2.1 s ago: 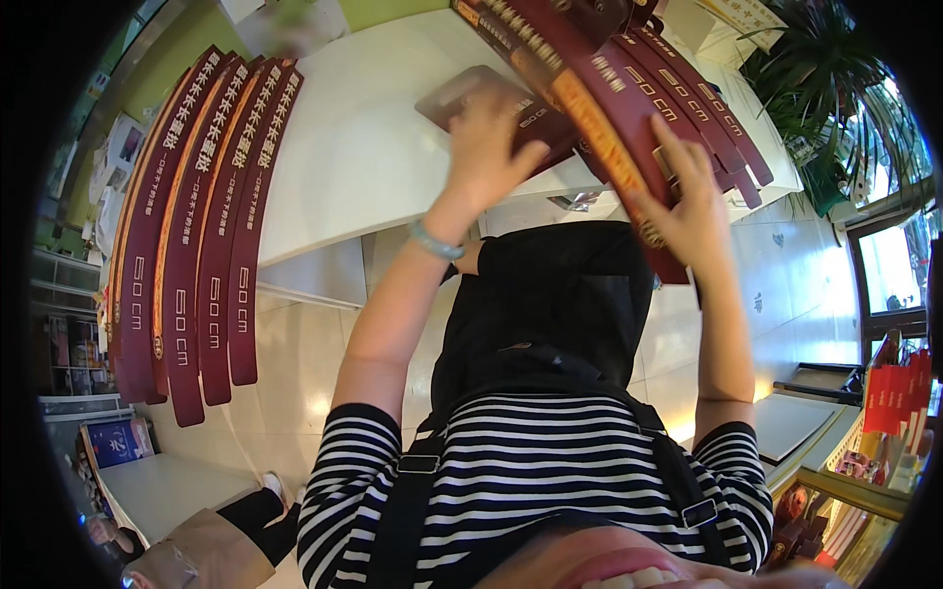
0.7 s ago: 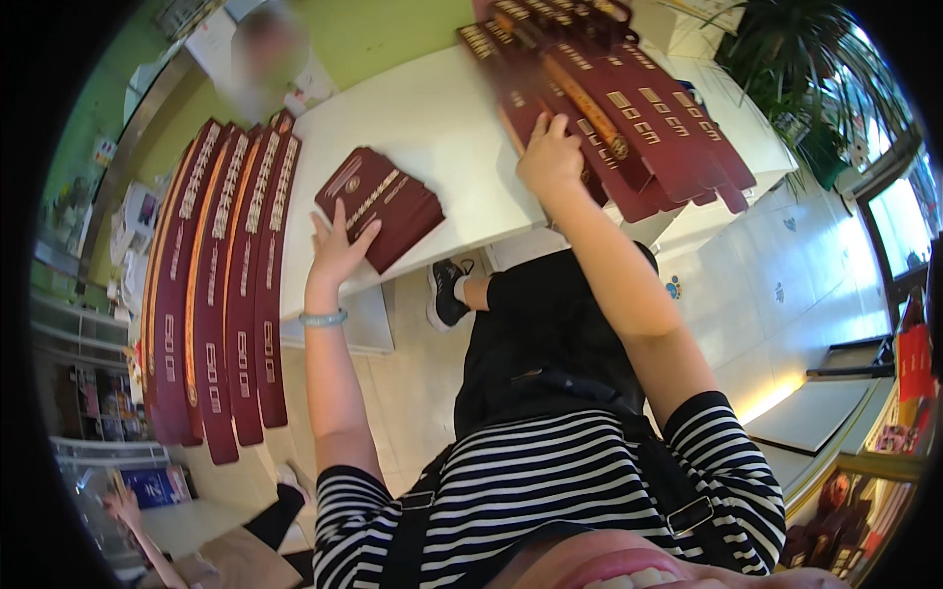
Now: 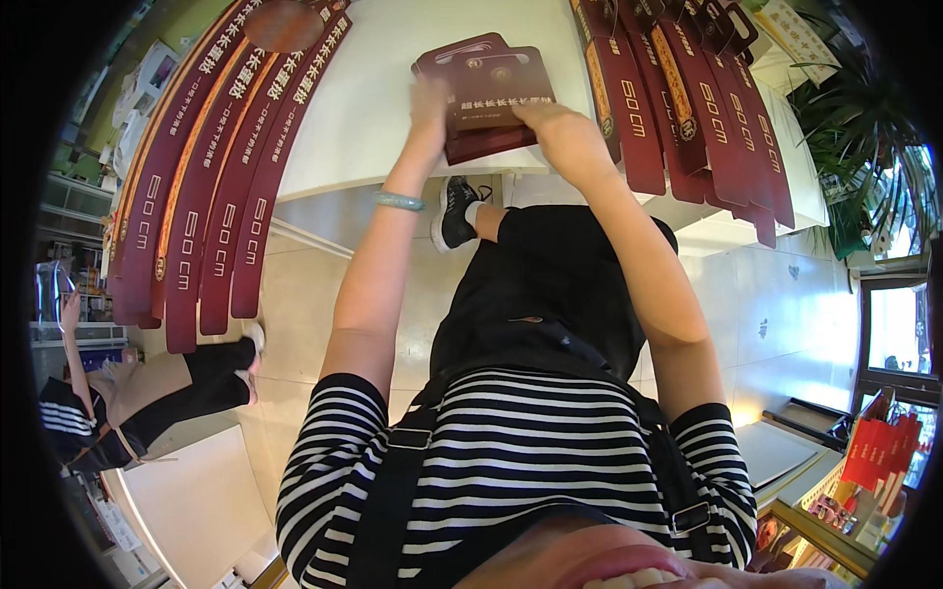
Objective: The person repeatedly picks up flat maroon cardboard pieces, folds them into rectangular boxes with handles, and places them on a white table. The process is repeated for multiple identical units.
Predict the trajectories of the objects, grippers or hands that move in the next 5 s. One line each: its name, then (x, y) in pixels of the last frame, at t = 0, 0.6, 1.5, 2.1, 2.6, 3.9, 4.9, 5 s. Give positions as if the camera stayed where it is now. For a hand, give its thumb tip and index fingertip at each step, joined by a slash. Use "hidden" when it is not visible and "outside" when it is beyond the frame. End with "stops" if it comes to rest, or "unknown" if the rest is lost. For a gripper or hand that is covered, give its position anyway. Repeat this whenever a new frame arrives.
maroon cardboard handle sleeve: (494, 88) (561, 169) (537, 164) (537, 160) (523, 157) (554, 258) (570, 226) (571, 225)
left hand: (440, 83)/(425, 76) (493, 198)/(532, 168) (492, 189)/(491, 156) (486, 188)/(478, 150) (482, 199)/(471, 156) (550, 218)/(544, 201) (522, 232)/(517, 207) (523, 231)/(517, 204)
right hand: (546, 127)/(521, 105) (611, 179)/(616, 134) (623, 196)/(618, 155) (610, 195)/(624, 155) (591, 214)/(600, 203) (558, 240)/(559, 216) (613, 234)/(631, 241) (612, 233)/(632, 241)

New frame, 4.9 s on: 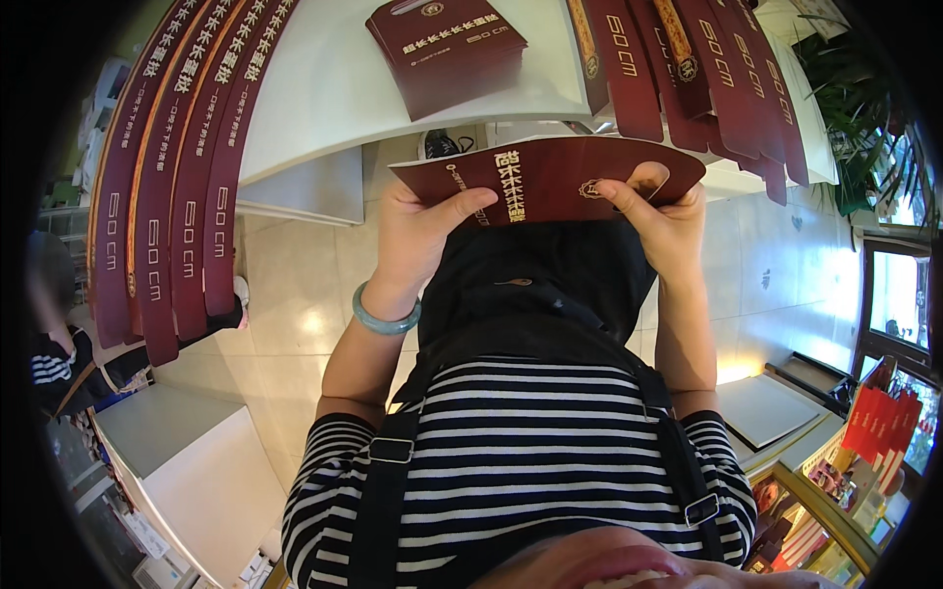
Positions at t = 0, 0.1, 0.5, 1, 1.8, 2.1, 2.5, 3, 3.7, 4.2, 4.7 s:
maroon cardboard handle sleeve: (545, 180) (546, 179) (547, 177) (537, 178) (553, 163) (540, 161) (525, 213) (518, 163) (492, 157) (514, 182) (482, 166)
left hand: (488, 193)/(479, 164) (488, 192)/(480, 161) (484, 186)/(478, 153) (515, 221)/(513, 171) (493, 182)/(491, 132) (516, 177)/(507, 145) (493, 247)/(512, 149) (461, 183)/(409, 104) (479, 199)/(473, 173) (461, 161)/(455, 129) (477, 190)/(477, 166)
right hand: (598, 186)/(620, 194) (597, 185)/(621, 193) (600, 176)/(629, 191) (560, 181)/(572, 170) (586, 189)/(592, 165) (580, 177)/(582, 154) (554, 222)/(560, 183) (562, 197)/(563, 158) (516, 204)/(518, 154) (571, 173)/(572, 151) (510, 212)/(496, 143)

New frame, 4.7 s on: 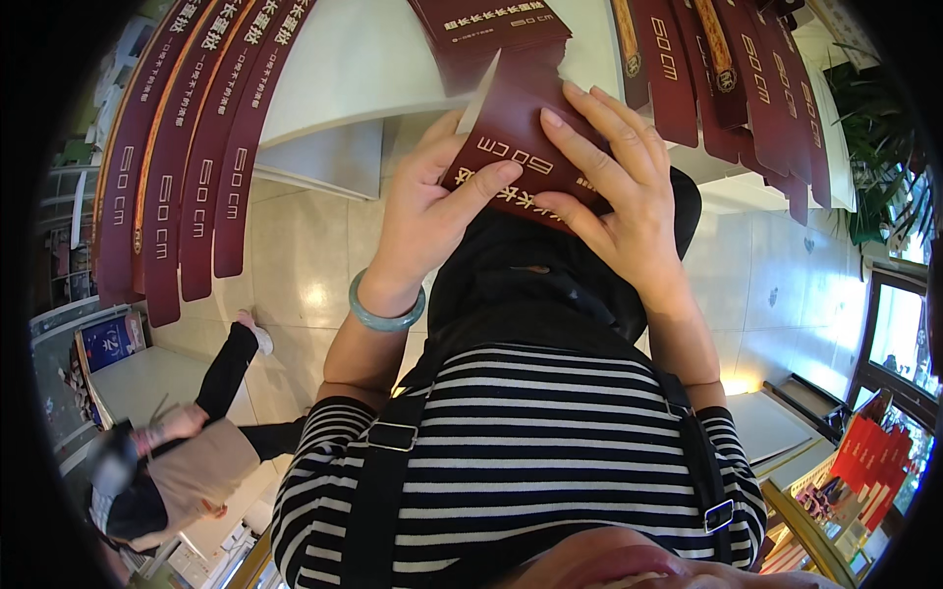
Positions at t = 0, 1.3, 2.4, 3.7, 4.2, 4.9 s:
maroon cardboard handle sleeve: (523, 147) (549, 168) (510, 117) (228, 331) (203, 415) (449, 134)
long maroon 60 cm box: (211, 118) (211, 118) (211, 118) (211, 118) (162, 130) (478, 143)
left hand: (517, 171)/(519, 147) (506, 201)/(465, 153) (502, 145)/(496, 115) (220, 389)/(211, 357) (214, 424)/(208, 416) (380, 169)/(431, 127)
right hand: (545, 198)/(541, 126) (581, 205)/(595, 168) (594, 173)/(614, 118) (196, 299)/(163, 257) (220, 229)/(161, 263) (560, 167)/(538, 126)

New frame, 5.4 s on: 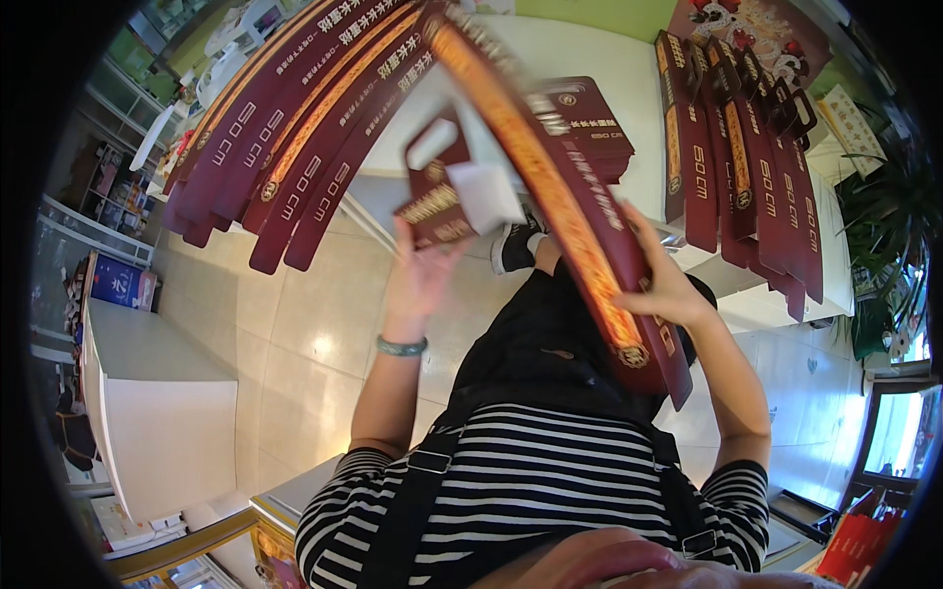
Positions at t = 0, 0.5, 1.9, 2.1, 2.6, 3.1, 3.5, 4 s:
maroon cardboard handle sleeve: (454, 191) (449, 95) (547, 117) (573, 124) (563, 93) hidden hidden hidden
long maroon 60 cm box: (567, 199) (616, 244) (582, 247) (604, 243) (586, 179) (673, 151) (657, 134) hidden
left hand: (394, 218)/(434, 197) (396, 119)/(424, 95) (495, 108)/(530, 99) (530, 141)/(556, 137) (517, 98)/(552, 95) (550, 127)/(528, 106) (501, 151)/(497, 142) (536, 166)/(549, 145)
right hand: (615, 301)/(623, 201) (676, 435)/(705, 361) (619, 336)/(627, 282) (618, 316)/(653, 257) (635, 380)/(660, 313) (627, 118)/(648, 99) (553, 174)/(547, 147) (655, 184)/(672, 149)

